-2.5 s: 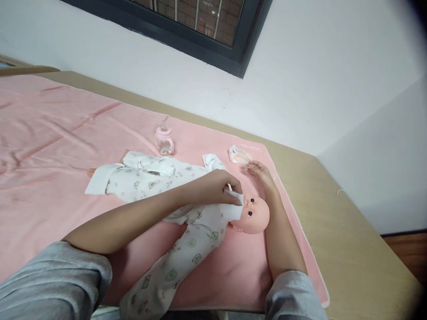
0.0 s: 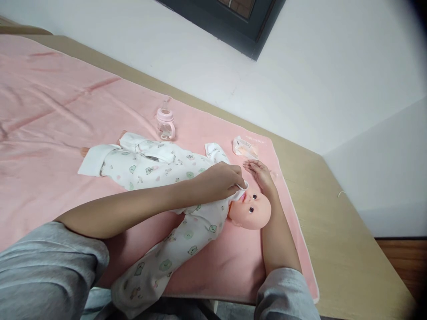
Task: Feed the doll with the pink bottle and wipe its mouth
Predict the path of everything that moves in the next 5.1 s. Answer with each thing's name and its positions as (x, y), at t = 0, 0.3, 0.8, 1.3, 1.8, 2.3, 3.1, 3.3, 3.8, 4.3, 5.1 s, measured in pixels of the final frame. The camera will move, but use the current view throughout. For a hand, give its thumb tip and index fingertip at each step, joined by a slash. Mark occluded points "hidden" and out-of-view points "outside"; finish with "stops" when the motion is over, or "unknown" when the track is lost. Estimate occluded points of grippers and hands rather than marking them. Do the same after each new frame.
white folded wipe: (239, 191) (239, 191) (240, 199) (239, 197) (236, 200) (236, 200) (235, 200) (236, 197) (236, 194) (238, 193) (240, 192)
left hand: (236, 186)/(243, 192) (235, 184)/(245, 193) (238, 189)/(249, 198) (239, 186)/(249, 193) (233, 191)/(244, 201) (237, 198)/(240, 201) (236, 194)/(238, 198) (237, 192)/(238, 196) (236, 188)/(237, 191) (236, 188)/(239, 191) (237, 185)/(245, 193)

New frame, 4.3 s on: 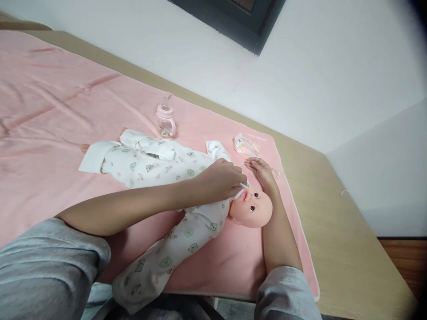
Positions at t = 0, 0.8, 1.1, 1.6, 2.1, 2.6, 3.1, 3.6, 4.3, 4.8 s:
white folded wipe: (240, 191) (241, 190) (241, 197) (242, 195) (242, 184) (231, 144) (234, 157) (260, 163) (254, 137) (249, 145)
left hand: (238, 185)/(240, 189) (238, 183)/(247, 191) (239, 189)/(247, 198) (241, 187)/(245, 197) (240, 176)/(247, 181) (224, 145)/(234, 149) (227, 153)/(237, 158) (226, 156)/(238, 158) (191, 127)/(207, 128) (165, 109)/(176, 111)
right hand: (252, 162)/(250, 160) (252, 162)/(250, 159) (252, 161)/(250, 160) (252, 161)/(250, 160) (252, 162)/(250, 160) (256, 159)/(255, 158) (240, 162)/(236, 152) (266, 155)/(268, 155) (258, 142)/(258, 137) (276, 155)/(272, 152)

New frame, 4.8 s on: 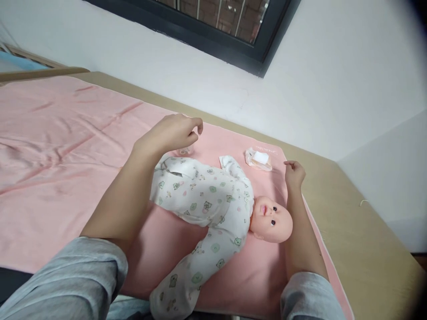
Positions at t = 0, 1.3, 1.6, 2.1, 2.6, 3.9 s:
pink baby bottle: (185, 150) (184, 140) (191, 132) (237, 151) (241, 163) (296, 176)
clear bottle cap: hidden (294, 182) (309, 173) (304, 158) (272, 164) (311, 168)
left hand: (191, 134)/(198, 134) (188, 145)/(183, 130) (195, 139)/(193, 122) (234, 162)/(242, 143) (247, 177)/(255, 149) (246, 283)/(305, 284)
right hand: (289, 167)/(284, 163) (284, 179)/(298, 178) (297, 169)/(310, 167) (282, 167)/(316, 137) (253, 174)/(279, 144) (292, 170)/(323, 161)

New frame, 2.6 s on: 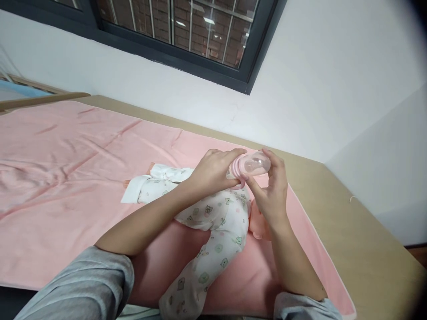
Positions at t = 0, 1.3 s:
pink baby bottle: (236, 168) (287, 178)
clear bottle cap: (256, 164) (298, 169)
left hand: (242, 179)/(246, 155) (248, 271)/(295, 261)
right hand: (246, 176)/(264, 149) (283, 173)/(309, 162)

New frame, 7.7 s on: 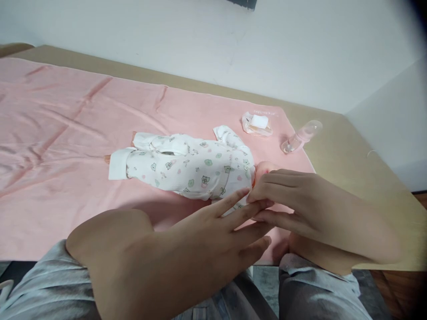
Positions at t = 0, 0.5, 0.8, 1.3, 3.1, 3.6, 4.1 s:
left hand: (233, 252)/(275, 235) (235, 258)/(273, 243) (235, 253)/(270, 241) (232, 244)/(259, 234) unknown
right hand: (257, 209)/(260, 215) (255, 214)/(257, 223) (253, 213)/(251, 219) (253, 202)/(247, 213) unknown

